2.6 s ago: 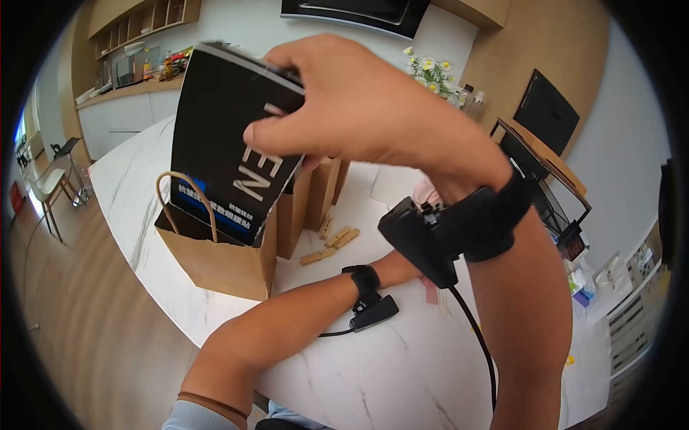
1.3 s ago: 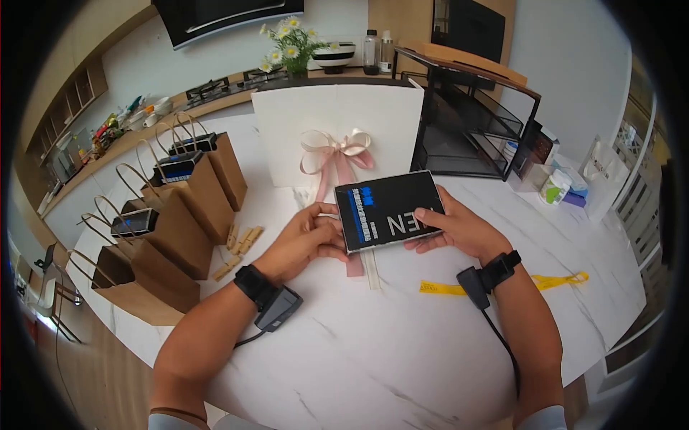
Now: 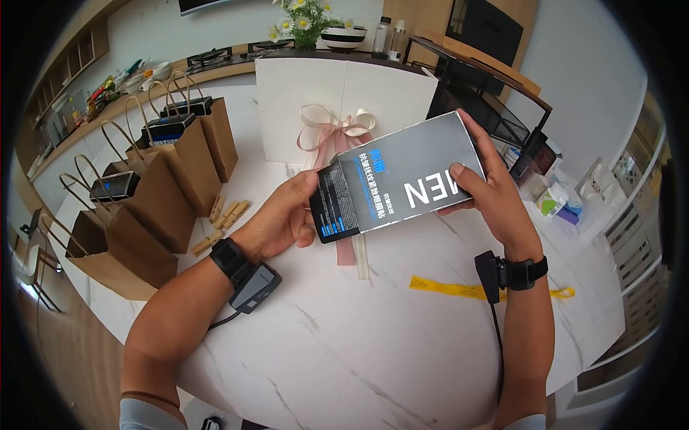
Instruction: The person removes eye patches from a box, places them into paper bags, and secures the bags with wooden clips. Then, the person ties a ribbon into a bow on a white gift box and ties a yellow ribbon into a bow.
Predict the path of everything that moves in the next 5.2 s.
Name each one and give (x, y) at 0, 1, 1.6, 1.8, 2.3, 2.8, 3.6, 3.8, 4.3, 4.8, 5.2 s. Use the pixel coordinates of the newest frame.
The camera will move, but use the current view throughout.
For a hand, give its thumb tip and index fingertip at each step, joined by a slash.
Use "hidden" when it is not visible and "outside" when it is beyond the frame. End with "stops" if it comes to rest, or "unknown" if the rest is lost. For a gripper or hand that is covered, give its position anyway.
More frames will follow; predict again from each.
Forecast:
black MEN eye patch box: (409, 172) (467, 183) (498, 193) (491, 203) (499, 214) stops
black MEN eye patch box: (114, 188) (114, 188) (114, 188) (114, 188) (114, 188) (114, 188) (114, 188) (114, 188) (104, 187) (108, 184) (140, 83)
stack of black eye patch sachets: (334, 203) (327, 197) (328, 198) (329, 201) (330, 204) (332, 227) (333, 247) stops
black eye patch sachet: hidden (404, 207) (418, 207) (418, 207) (417, 206) (416, 212) (379, 218) stops
left hand: (307, 165)/(338, 180) (312, 189)/(310, 182) (303, 193)/(306, 174) (309, 197)/(310, 178) (309, 187)/(301, 162) (263, 156)/(292, 161) (274, 162)/(289, 162) (279, 165)/(283, 159) (269, 168)/(282, 160) (278, 179)/(284, 169) (288, 174)/(301, 172)
right hand: (456, 166)/(460, 115) (501, 170)/(490, 170) (530, 174)/(522, 185) (521, 187)/(518, 196) (427, 202)/(418, 174) (416, 223)/(412, 199) (329, 156)/(327, 152) (194, 154)/(193, 151) (120, 193)/(126, 174) (122, 182)/(131, 169) (153, 48)/(180, 43)

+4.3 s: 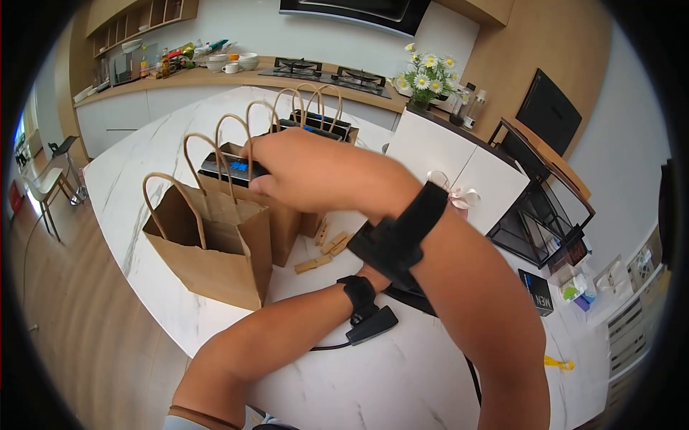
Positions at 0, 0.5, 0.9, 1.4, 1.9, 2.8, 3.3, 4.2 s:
black MEN eye patch box: (230, 170) (233, 168) (384, 105) (477, 241) (467, 248) (476, 246) (508, 237) (534, 248)
stack of black eye patch sachets: hidden hidden hidden hidden hidden hidden (443, 259) (476, 250)
left hand: (413, 220)/(419, 216) (408, 229)/(410, 221) (403, 223)/(412, 224) (434, 235)/(424, 223) (435, 245)/(429, 236) (417, 214)/(410, 210) (422, 213)/(418, 214) (444, 247)/(441, 239)
right hand: (257, 187)/(259, 167) (257, 175)/(267, 165) (427, 90)/(416, 87) (500, 236)/(493, 239) (490, 244)/(478, 246) (506, 240)/(491, 244) (541, 222)/(526, 226) (557, 243)/(547, 249)

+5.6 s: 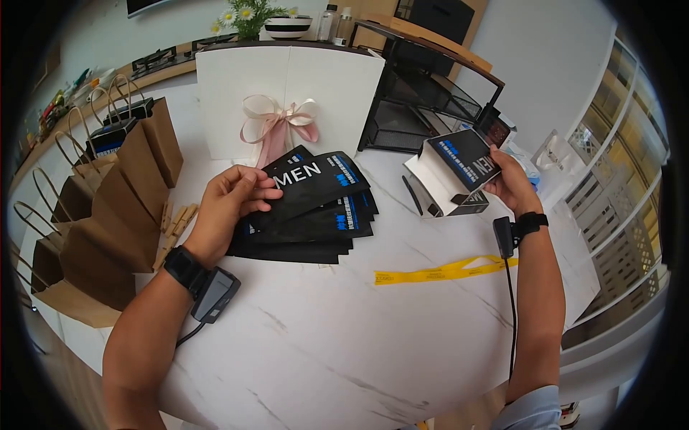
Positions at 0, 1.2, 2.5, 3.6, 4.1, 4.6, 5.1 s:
black MEN eye patch box: (461, 163) (459, 181) stops
black MEN eye patch box: (111, 139) (98, 146) (288, 123) (319, 159) stops
stack of black eye patch sachets: (312, 185) hidden (319, 203) stops
left hand: (254, 169)/(266, 179) (250, 166)/(260, 165) (225, 149)/(254, 153) (267, 181)/(271, 170) (268, 181)/(271, 173) (264, 186)/(270, 179) (256, 183)/(262, 173)
right hand: (491, 145)/(482, 154) (105, 142)/(116, 122) (340, 82)/(342, 104) (359, 134)/(351, 151) (359, 137)/(353, 152) (358, 140)/(353, 150) (367, 126)/(353, 124)

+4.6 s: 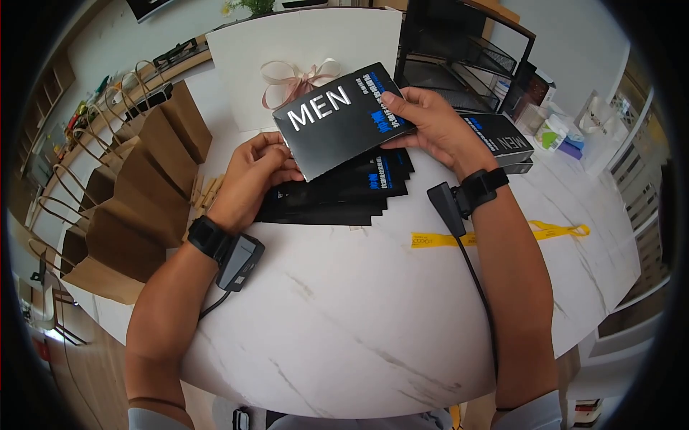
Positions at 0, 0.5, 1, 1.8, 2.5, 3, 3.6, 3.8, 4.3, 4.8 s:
black MEN eye patch box: (343, 120) (341, 114) (337, 109) (343, 112) (358, 139) (345, 108) (343, 113) (334, 114) (306, 113) (245, 109)
left hand: (288, 148)/(295, 142) (280, 146)/(288, 137) (285, 140)/(293, 137) (241, 114)/(290, 113) (306, 160)/(309, 135) (243, 119)/(280, 122) (286, 143)/(284, 122) (297, 153)/(295, 126) (253, 122)/(283, 137) (231, 121)/(273, 118)
right hand: (383, 93)/(382, 107) (390, 77)/(379, 80) (398, 76)/(378, 65) (386, 84)/(366, 79) (372, 92)/(384, 95) (368, 50)/(380, 64) (372, 50)/(382, 67) (370, 52)/(377, 70) (356, 46)/(370, 59) (310, 22)/(333, 36)

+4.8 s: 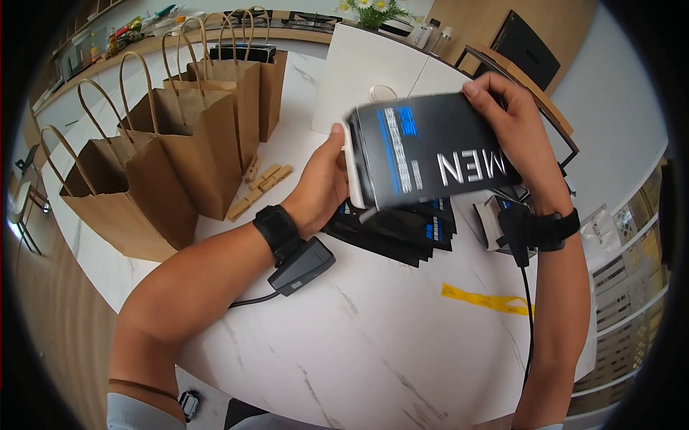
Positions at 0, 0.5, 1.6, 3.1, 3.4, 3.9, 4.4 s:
black MEN eye patch box: (436, 149) (465, 158) (531, 213) hidden hidden (531, 220) (531, 220)
black MEN eye patch box: (242, 54) (242, 54) (242, 54) (235, 51) outside (407, 126) (424, 148)
stack of black eye patch sachets: hidden (374, 181) (393, 199) (397, 221) stops
left hand: (341, 124)/(369, 138) (377, 155)/(369, 144) (364, 166)/(364, 158) (345, 153)/(351, 152) (347, 148)/(346, 147) (350, 124)/(359, 132) (374, 149)/(371, 138)
right hand: (464, 88)/(466, 105) (480, 105)/(483, 118) (541, 190)/(535, 194) (248, 48)/(253, 38) outside (464, 129)/(454, 125) (472, 150)/(464, 143)

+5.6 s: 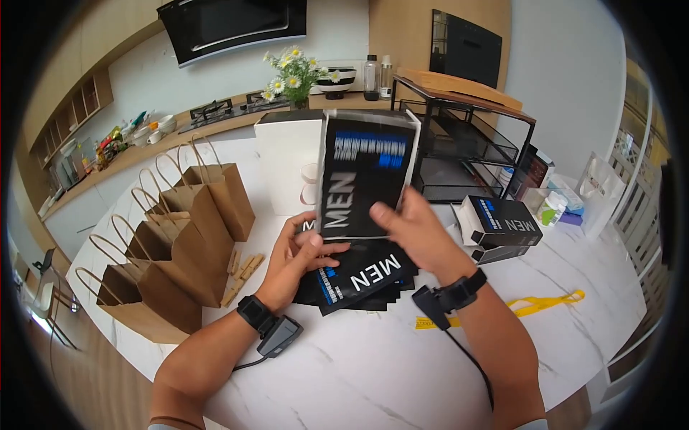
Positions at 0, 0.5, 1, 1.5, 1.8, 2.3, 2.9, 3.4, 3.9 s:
black MEN eye patch box: (366, 175) (378, 233) (377, 236) (366, 212) (375, 194) (459, 183) (509, 197) (492, 187) (380, 226)
stack of black eye patch sachets: hidden hidden hidden hidden (314, 237) (338, 238) (345, 242) (342, 245) hidden
black eye patch sachet: hidden hidden hidden hidden hidden (383, 214) (419, 239) stops
black eye patch sachet: hidden hidden hidden hidden hidden hidden (461, 205) (452, 185) (317, 243)
left hand: (316, 230)/(316, 212) (322, 238)/(326, 223) (323, 245)/(328, 229) (271, 209)/(309, 218) (279, 208)/(318, 213) (313, 238)/(296, 212) (322, 241)/(316, 222) (313, 232)/(308, 213) (317, 237)/(307, 211)
right hand: (373, 204)/(367, 186) (398, 202)/(397, 199) (391, 202)/(395, 202) (364, 164)/(378, 158) (367, 140)/(385, 136) (468, 138)/(474, 150) (524, 169)/(524, 185) (514, 155)/(506, 167) (396, 179)/(401, 185)

